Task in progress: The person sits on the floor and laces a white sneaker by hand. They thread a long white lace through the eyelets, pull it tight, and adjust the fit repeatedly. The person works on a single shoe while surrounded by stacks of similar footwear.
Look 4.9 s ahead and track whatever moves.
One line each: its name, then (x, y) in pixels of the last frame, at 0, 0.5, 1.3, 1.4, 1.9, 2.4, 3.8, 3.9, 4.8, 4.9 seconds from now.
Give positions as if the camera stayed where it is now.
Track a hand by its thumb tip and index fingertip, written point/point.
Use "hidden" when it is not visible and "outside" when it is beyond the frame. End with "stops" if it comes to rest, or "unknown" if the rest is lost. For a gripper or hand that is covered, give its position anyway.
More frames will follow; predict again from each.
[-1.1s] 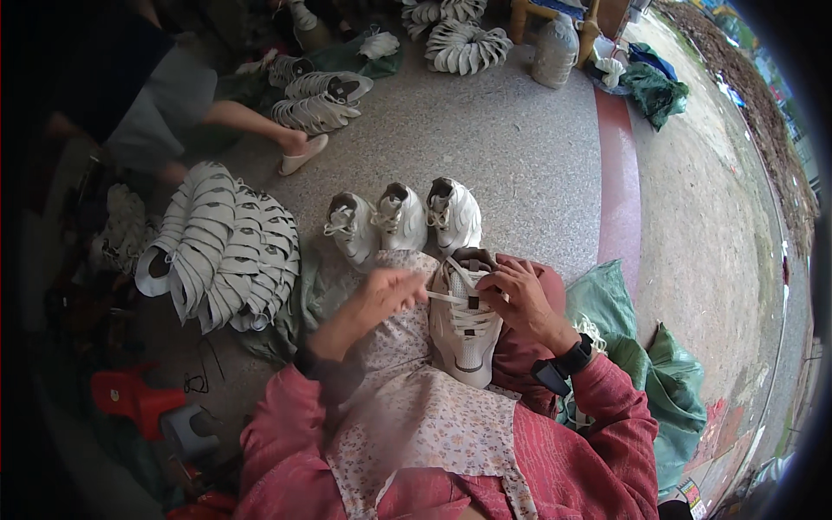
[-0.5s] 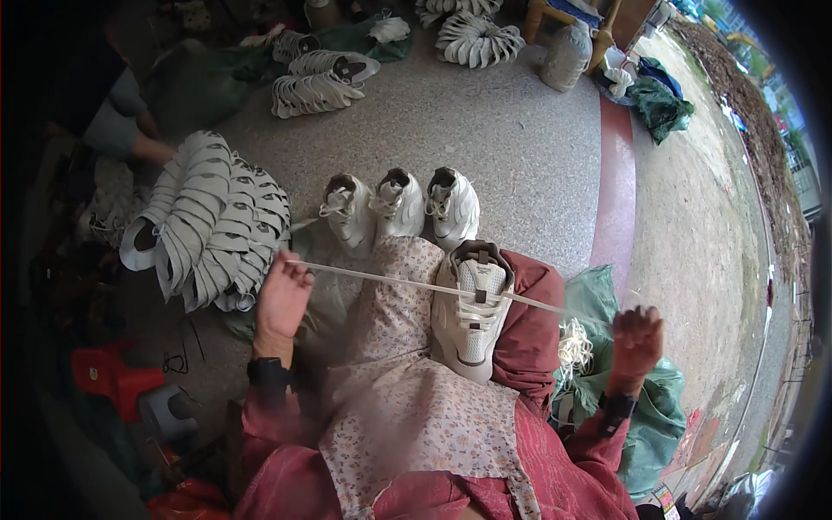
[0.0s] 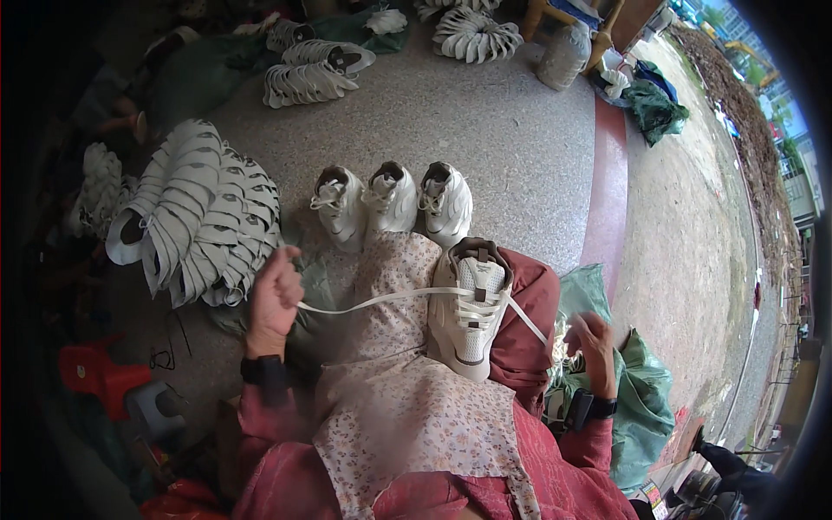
long white shoelace: (463, 294) (459, 291) (469, 283) (470, 284) (473, 290) (477, 297) (488, 291) (489, 292) (484, 300) (485, 302)
left hand: (282, 254)/(296, 254) (445, 285)/(443, 286) (449, 281)/(451, 266) (450, 288)/(459, 264) (438, 296)/(434, 281) (464, 293)/(458, 287) (471, 268)/(470, 255) (477, 267)/(475, 256) (503, 273)/(502, 257) (508, 263)/(506, 256)
right hand: (576, 320)/(570, 331) (471, 306)/(465, 295) (475, 302)/(473, 290) (478, 283)/(477, 281) (453, 289)/(455, 288) (518, 215)/(505, 225) (624, 249)/(620, 243) (589, 256)/(580, 254) (537, 287)/(527, 301) (547, 286)/(538, 299)

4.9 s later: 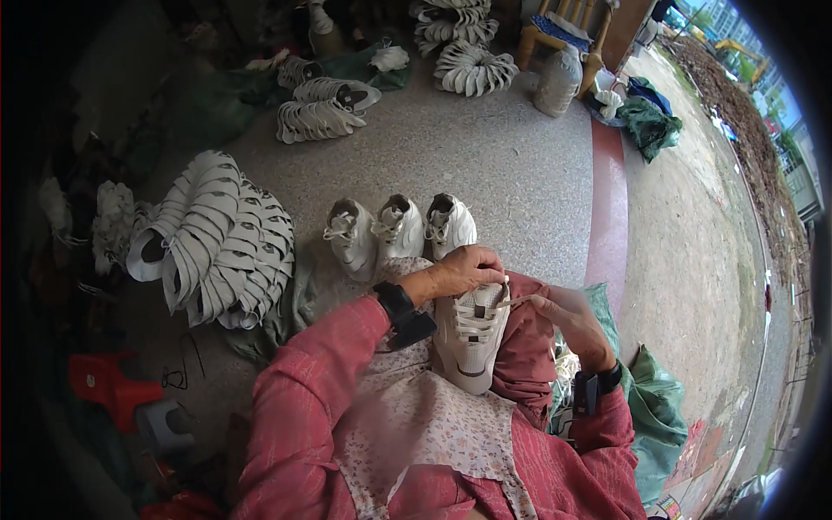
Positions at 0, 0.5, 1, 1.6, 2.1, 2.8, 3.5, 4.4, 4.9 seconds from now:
long white shoelace: (482, 316) (474, 323) (499, 294) (476, 296) (477, 297) (478, 297) (476, 311) (491, 316) (497, 315)
left hand: (503, 280)/(501, 275) (587, 271)/(562, 287) (476, 292)/(476, 289) (339, 258)/(348, 255) (315, 255)/(328, 253) (311, 256)/(325, 253) (306, 272)/(325, 259) (488, 299)/(492, 295) (497, 303)/(501, 297)
right hand: (537, 296)/(530, 310) (492, 308)/(479, 303) (570, 279)/(542, 271) (581, 287)/(580, 289) (601, 291)/(594, 293) (595, 296)/(589, 292) (598, 301)/(589, 294) (511, 314)/(505, 310) (510, 303)/(511, 313)

